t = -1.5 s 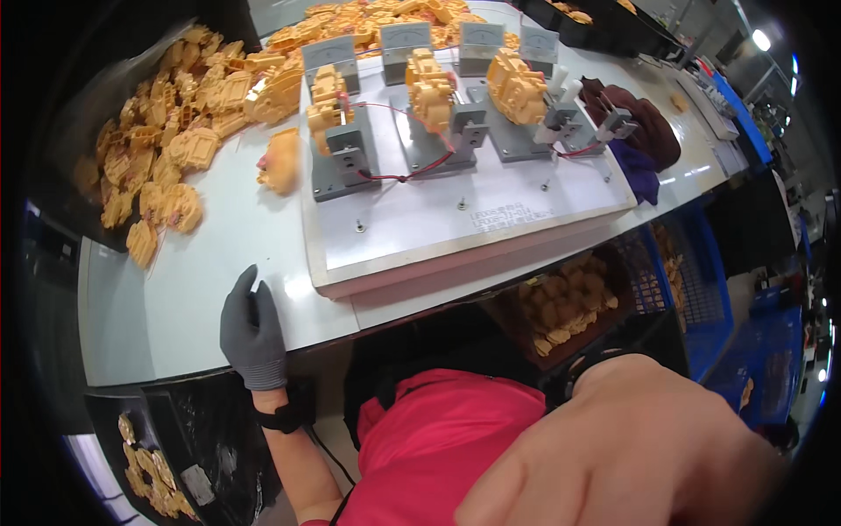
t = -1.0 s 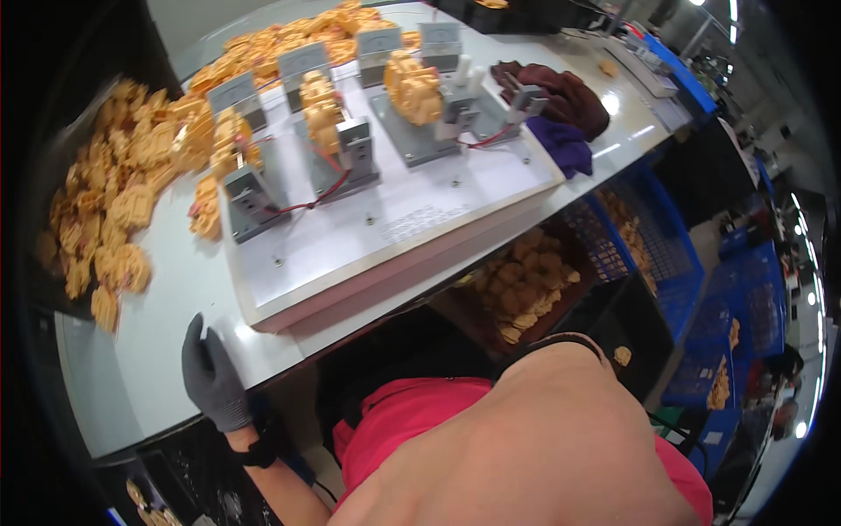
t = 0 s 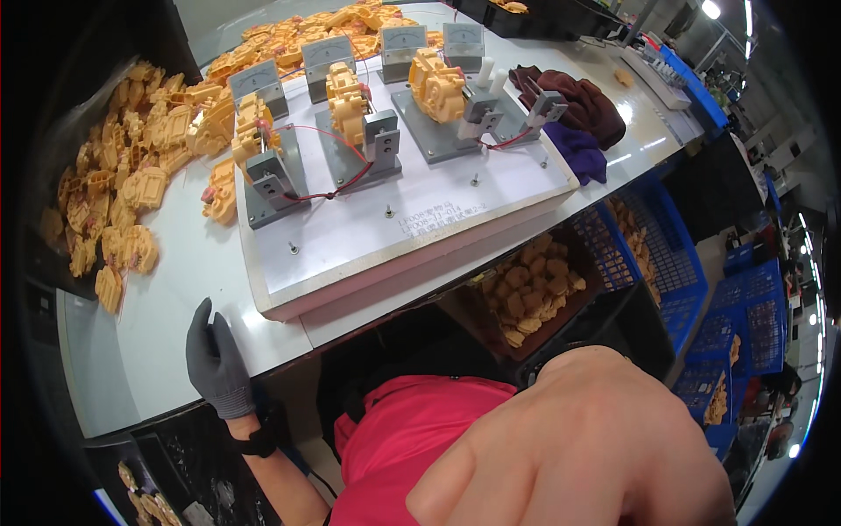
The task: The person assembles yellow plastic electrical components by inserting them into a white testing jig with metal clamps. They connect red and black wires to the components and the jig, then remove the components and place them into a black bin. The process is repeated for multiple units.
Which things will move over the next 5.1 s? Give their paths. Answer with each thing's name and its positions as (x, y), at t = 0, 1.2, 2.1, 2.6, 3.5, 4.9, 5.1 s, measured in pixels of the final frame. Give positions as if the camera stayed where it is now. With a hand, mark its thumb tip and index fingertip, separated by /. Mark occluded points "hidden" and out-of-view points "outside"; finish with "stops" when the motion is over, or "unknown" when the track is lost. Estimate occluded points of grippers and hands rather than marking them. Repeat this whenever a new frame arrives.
purple cloth: (578, 151) (578, 151) (578, 151) (578, 151) (583, 166) (599, 164) (599, 164)
left hand: (217, 316)/(208, 298) (209, 314)/(198, 297) (213, 315)/(203, 297) (219, 317)/(209, 302) (217, 310)/(209, 294) (220, 337)/(212, 321) (221, 340)/(214, 323)

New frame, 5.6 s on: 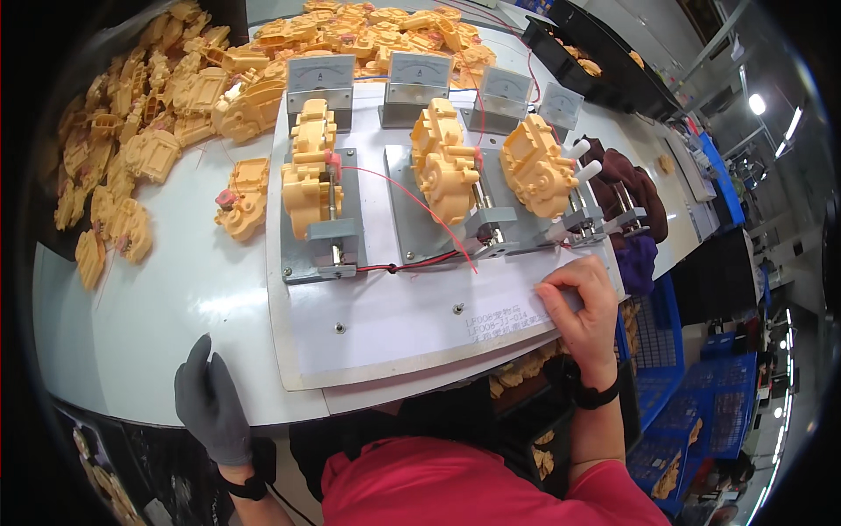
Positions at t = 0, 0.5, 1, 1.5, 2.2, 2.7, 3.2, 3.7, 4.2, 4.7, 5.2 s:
right hand: (539, 289)/(552, 283) (486, 313)/(496, 295) (455, 307)/(467, 302) (456, 307)/(467, 301) (465, 306)/(468, 297) (482, 303)/(484, 289) (558, 282)/(558, 275) (549, 286)/(552, 277) (550, 285)/(553, 276) (471, 326)/(471, 305) (355, 322)/(356, 314)

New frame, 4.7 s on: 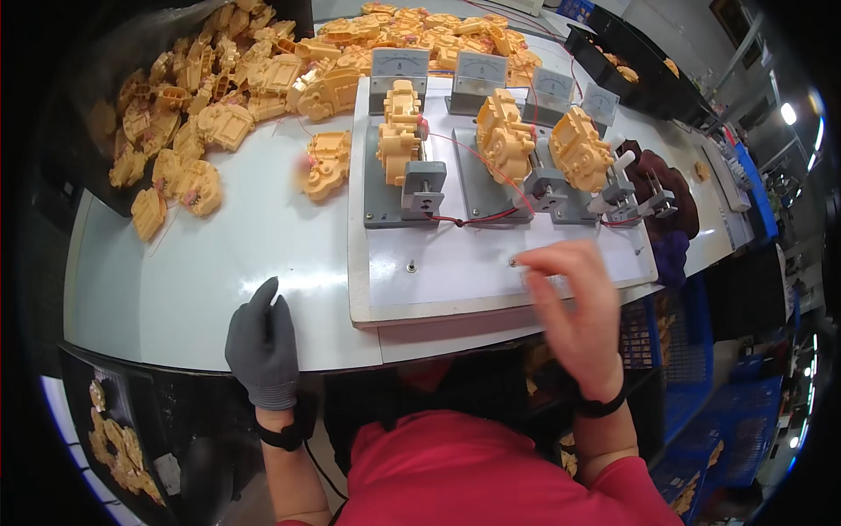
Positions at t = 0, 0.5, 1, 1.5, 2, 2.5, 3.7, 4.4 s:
left hand: (272, 310)/(268, 288) (275, 312)/(273, 288) (273, 313)/(271, 289) (264, 313)/(258, 290) (261, 307)/(253, 286) (276, 308)/(273, 286) (338, 300)/(329, 254) (362, 326)/(315, 266)
right hand: (524, 279)/(525, 258) (422, 271)/(424, 263) (418, 278)/(423, 272) (410, 279)/(416, 271) (406, 283)/(413, 275) (519, 270)/(533, 246) (499, 259)/(508, 254) (504, 265)/(513, 257)

